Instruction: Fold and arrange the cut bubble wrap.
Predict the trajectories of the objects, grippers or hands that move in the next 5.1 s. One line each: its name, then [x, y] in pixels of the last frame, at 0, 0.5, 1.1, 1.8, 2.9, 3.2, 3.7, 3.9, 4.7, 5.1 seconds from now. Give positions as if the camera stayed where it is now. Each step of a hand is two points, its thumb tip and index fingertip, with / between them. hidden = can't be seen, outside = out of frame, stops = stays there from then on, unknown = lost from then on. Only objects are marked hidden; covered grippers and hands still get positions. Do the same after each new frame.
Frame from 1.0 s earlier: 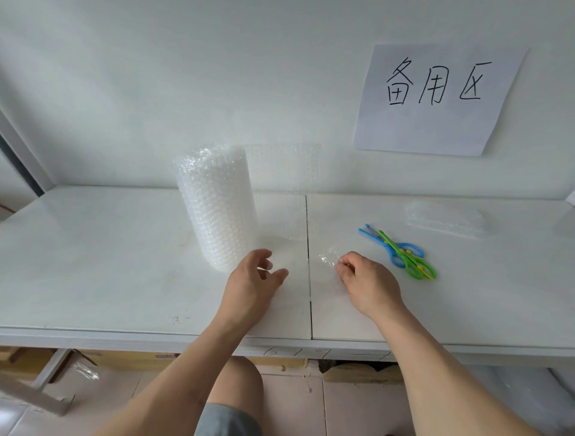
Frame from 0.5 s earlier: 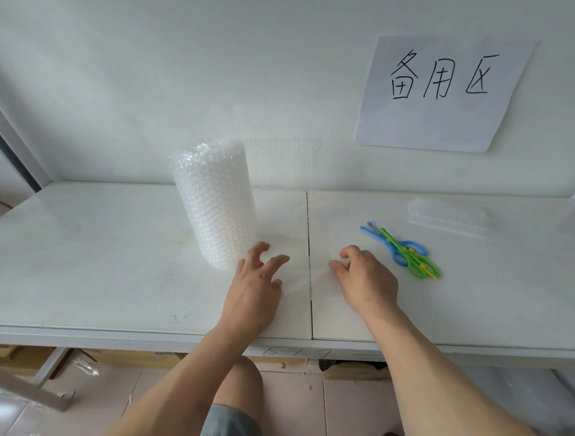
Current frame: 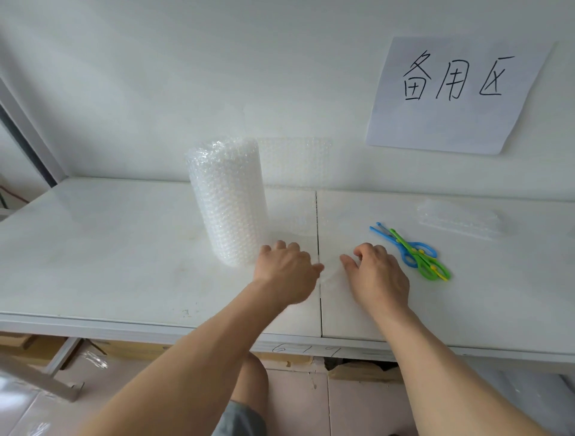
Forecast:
cut piece of clear bubble wrap: [325, 272] [315, 275] [312, 279] [321, 281] [427, 237] [475, 212] [466, 213] [463, 212] [461, 213] [445, 212]
left hand: [319, 261]/[298, 266] [301, 269]/[295, 263] [306, 279]/[298, 254] [305, 281]/[273, 268] [386, 227]/[383, 212] [431, 198]/[425, 190] [435, 201]/[427, 194] [431, 200]/[426, 191] [439, 223]/[436, 207] [427, 223]/[419, 209]
right hand: [346, 252]/[358, 250] [328, 259]/[348, 242] [320, 279]/[324, 253] [336, 286]/[373, 284] [452, 240]/[453, 252] [504, 216]/[498, 228] [493, 218]/[505, 217] [496, 215]/[515, 213] [477, 216]/[498, 208] [468, 213]/[484, 213]

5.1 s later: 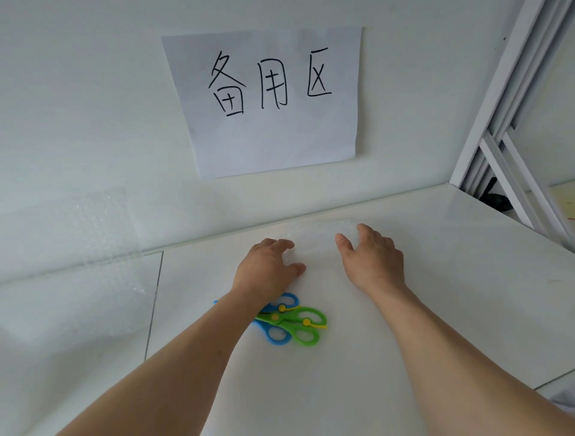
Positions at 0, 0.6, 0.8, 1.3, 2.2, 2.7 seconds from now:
cut piece of clear bubble wrap: [316, 241] [292, 244] [285, 243] stops
left hand: [302, 259]/[292, 240] [290, 260]/[269, 237] [291, 248]/[272, 221] [287, 254]/[273, 232] [281, 250]/[272, 227] [247, 223]/[244, 214]
right hand: [341, 234]/[361, 226] [312, 225]/[328, 209] [298, 224]/[303, 208] [301, 235]/[306, 218] [300, 245]/[308, 218] [296, 222]/[299, 200]

